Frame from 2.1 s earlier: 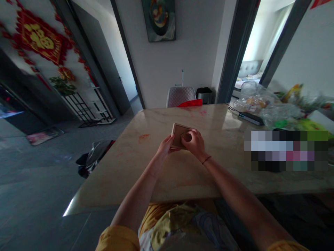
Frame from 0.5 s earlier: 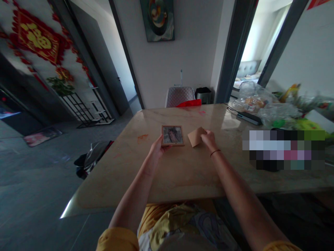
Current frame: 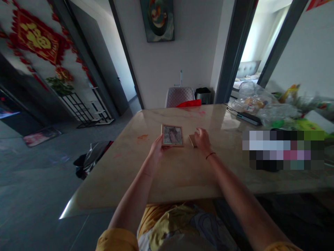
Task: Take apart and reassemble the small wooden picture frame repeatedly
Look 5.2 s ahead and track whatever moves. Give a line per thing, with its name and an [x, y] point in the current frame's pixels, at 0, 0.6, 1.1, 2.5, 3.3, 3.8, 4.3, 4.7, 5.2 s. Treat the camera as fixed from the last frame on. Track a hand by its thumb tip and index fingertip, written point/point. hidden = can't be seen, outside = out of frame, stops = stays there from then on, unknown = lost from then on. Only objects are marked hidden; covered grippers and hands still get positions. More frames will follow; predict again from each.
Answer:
small wooden picture frame: [176, 135] [181, 135] [187, 135] [182, 137] [182, 134] [184, 130] [187, 134] [184, 132] [175, 129]
brown frame backing board: [196, 140] [205, 140] stops
small photo print with white back: hidden hidden [187, 133] [182, 138] [179, 134] [182, 130] [185, 134] [188, 139] [185, 137]
right hand: [195, 133]/[196, 131] [196, 130]/[184, 135] [200, 127]/[188, 129] [186, 133]/[184, 133] [196, 132]/[188, 132] [198, 130]/[188, 130] unknown

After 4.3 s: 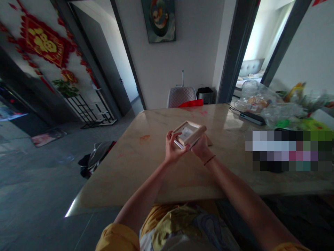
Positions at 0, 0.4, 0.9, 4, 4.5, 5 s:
small wooden picture frame: [189, 134] [185, 133] [177, 129] [173, 142] stops
small photo print with white back: [187, 135] [190, 139] [187, 137] hidden [187, 142] [185, 141]
left hand: [190, 147]/[182, 134] [185, 142]/[178, 134] [171, 132]/[173, 134] [168, 140]/[166, 141] [188, 151]/[181, 133] [184, 148]/[186, 139]

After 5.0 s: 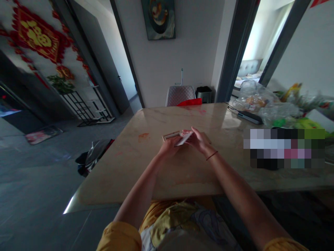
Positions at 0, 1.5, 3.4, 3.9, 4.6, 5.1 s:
small wooden picture frame: [172, 138] [172, 138] [172, 138] [176, 142] [181, 146] [181, 146]
small photo print with white back: [184, 139] [178, 132] [180, 134] [190, 129] [181, 133] [181, 134]
left hand: [183, 146]/[185, 138] [179, 138]/[179, 132] [168, 135]/[166, 130] [167, 140]/[166, 139] [172, 135]/[173, 133] [179, 139]/[173, 133]
right hand: [191, 128]/[184, 131] [185, 132]/[186, 131] [188, 132]/[188, 127] [197, 130]/[197, 127] [189, 132]/[190, 127] [179, 137]/[187, 127]

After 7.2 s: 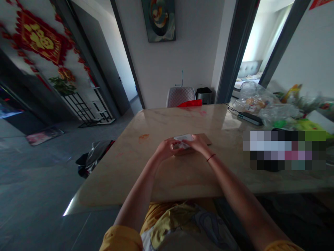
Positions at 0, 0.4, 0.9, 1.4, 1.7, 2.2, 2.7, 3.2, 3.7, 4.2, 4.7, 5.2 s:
brown frame backing board: [205, 139] [205, 139] [205, 139] [205, 139] [205, 139] [205, 139] [205, 139] [205, 139] [205, 139] [197, 141] [197, 139] [191, 131]
left hand: [182, 149]/[181, 143] [180, 149]/[180, 146] [179, 150]/[179, 145] [179, 146]/[179, 143] [182, 151]/[179, 141] [181, 149]/[179, 138] [180, 148]/[176, 140] [176, 144]/[179, 144] [175, 144]/[176, 140] [178, 145]/[177, 139] [178, 145]/[177, 138] [183, 146]/[179, 141]
right hand: [183, 140]/[187, 141] [187, 138]/[191, 144] [191, 139]/[187, 142] [190, 141]/[187, 138] [189, 140]/[187, 137] [189, 144]/[186, 141] [189, 146]/[186, 141] [191, 142]/[186, 140] [191, 140]/[189, 140] [197, 136]/[197, 136] [197, 140]/[203, 132] [199, 126]/[198, 124]

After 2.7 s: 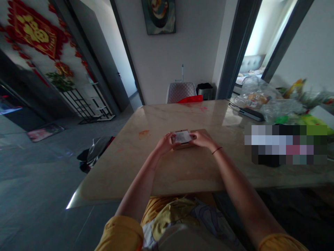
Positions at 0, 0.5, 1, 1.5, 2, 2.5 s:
brown frame backing board: [204, 134] [204, 134] [204, 134] [198, 136] [198, 134] [193, 125]
right hand: [189, 142]/[186, 137] [191, 138]/[186, 136] [191, 136]/[189, 136] [197, 132]/[197, 131] [197, 135]/[203, 128] [199, 122]/[198, 120]

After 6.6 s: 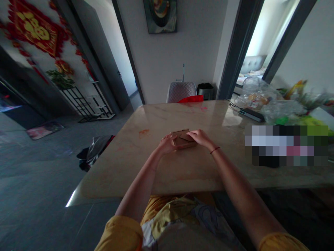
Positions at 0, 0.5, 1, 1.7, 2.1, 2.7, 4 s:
left hand: [183, 147]/[177, 136] [185, 149]/[178, 134] [184, 149]/[180, 136] [187, 152]/[179, 135] [179, 142]/[181, 137] [173, 140]/[179, 138] unknown
right hand: [189, 133]/[188, 137] [187, 134]/[186, 133] [190, 133]/[191, 138] [187, 137]/[189, 133] [188, 145]/[185, 136] [188, 145]/[186, 138] [188, 142]/[184, 132]

